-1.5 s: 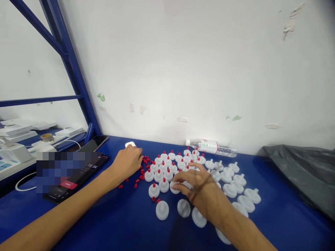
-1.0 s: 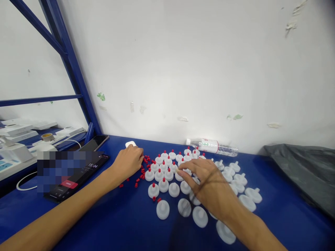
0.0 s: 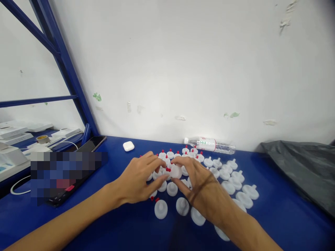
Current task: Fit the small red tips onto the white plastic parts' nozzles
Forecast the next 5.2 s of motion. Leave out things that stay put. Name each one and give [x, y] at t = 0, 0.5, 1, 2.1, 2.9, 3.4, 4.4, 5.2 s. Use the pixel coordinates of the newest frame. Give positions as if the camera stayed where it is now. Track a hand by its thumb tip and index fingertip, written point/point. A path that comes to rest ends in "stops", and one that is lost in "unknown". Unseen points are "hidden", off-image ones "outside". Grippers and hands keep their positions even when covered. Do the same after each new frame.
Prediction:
white plastic nozzle cap: hidden hidden hidden hidden hidden [169, 177] [167, 170] [229, 151]
left hand: [166, 174]/[165, 171] [163, 169]/[156, 184] [154, 147]/[141, 160] [138, 155]/[138, 158] [141, 157]/[138, 162] [153, 152]/[155, 153] [163, 165]/[155, 182] [140, 150]/[141, 151]
right hand: [175, 179]/[171, 164] [170, 180]/[166, 168] [198, 164]/[183, 155] [182, 171]/[180, 175] [150, 224]/[145, 196] [173, 180]/[163, 172] [168, 179]/[158, 164] [226, 148]/[226, 148]

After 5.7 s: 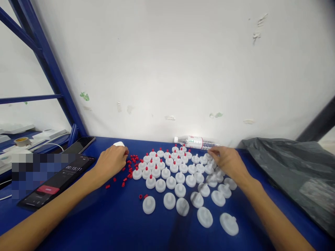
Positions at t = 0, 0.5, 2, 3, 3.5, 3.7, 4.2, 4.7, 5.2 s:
white plastic nozzle cap: hidden [183, 166] [154, 169] [175, 161] hidden hidden hidden hidden hidden
white plastic nozzle cap: hidden hidden hidden hidden hidden hidden hidden [186, 156] [174, 162]

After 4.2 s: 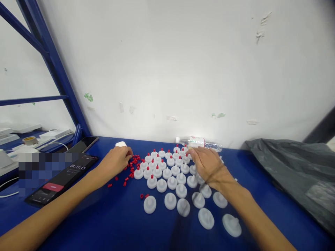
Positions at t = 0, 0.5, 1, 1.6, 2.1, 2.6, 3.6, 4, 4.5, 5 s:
white plastic nozzle cap: hidden [187, 156] [174, 162] [181, 156] [187, 152] [190, 156] hidden hidden hidden hidden
white plastic nozzle cap: hidden hidden hidden hidden hidden hidden hidden [189, 151] [179, 159] [157, 174]
left hand: [130, 155]/[131, 158] [131, 157]/[132, 159] [140, 151]/[144, 151] [157, 179]/[153, 174] [137, 152]/[133, 168] [130, 144]/[131, 147] [128, 155]/[131, 155] [132, 155]/[132, 157] [136, 145]/[137, 151] [151, 172]/[147, 181]
right hand: [191, 151]/[187, 157] [186, 156]/[184, 161] [178, 165]/[169, 163] unknown

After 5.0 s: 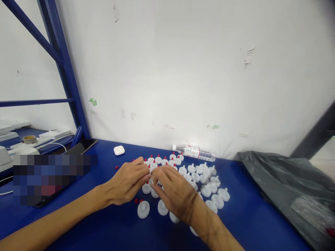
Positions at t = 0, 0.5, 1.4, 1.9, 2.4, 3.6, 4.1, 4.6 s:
white plastic nozzle cap: [153, 178] [172, 160] [188, 158] hidden hidden hidden hidden hidden
left hand: [148, 176]/[143, 185] [135, 148]/[127, 159] [124, 159]/[125, 160] [139, 157]/[138, 157] [141, 161]/[142, 160] [138, 158]/[142, 160] [137, 156]/[141, 157] [137, 156]/[141, 156]
right hand: [156, 183]/[153, 186] [178, 163]/[170, 164] [191, 157]/[189, 158] [190, 159]/[187, 163] [189, 160]/[187, 163] [180, 164]/[176, 158] [178, 160]/[174, 156] [174, 161]/[167, 152]

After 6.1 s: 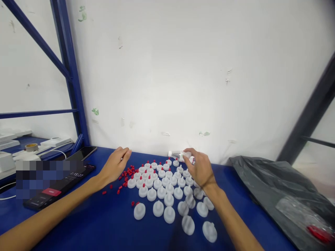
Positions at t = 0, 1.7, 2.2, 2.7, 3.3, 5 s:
white plastic nozzle cap: hidden hidden [175, 158] [155, 168] [148, 170] hidden
left hand: [131, 152]/[127, 162] [129, 163]/[132, 167] [132, 157]/[133, 162] [143, 168]/[146, 164] [144, 167]/[140, 177] [131, 167]/[132, 169]

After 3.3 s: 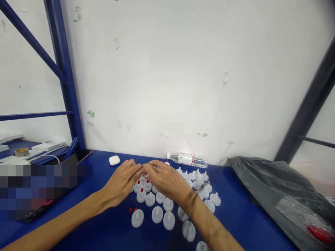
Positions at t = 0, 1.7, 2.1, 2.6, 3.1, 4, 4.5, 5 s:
white plastic nozzle cap: hidden hidden [174, 162] [157, 175] [148, 174] [205, 167] [209, 172] hidden
left hand: [142, 170]/[137, 181] [128, 170]/[130, 173] [129, 166]/[130, 172] [139, 172]/[142, 169] [142, 177]/[140, 186] [127, 164]/[129, 164] [125, 167]/[127, 168] [126, 169]/[128, 169]

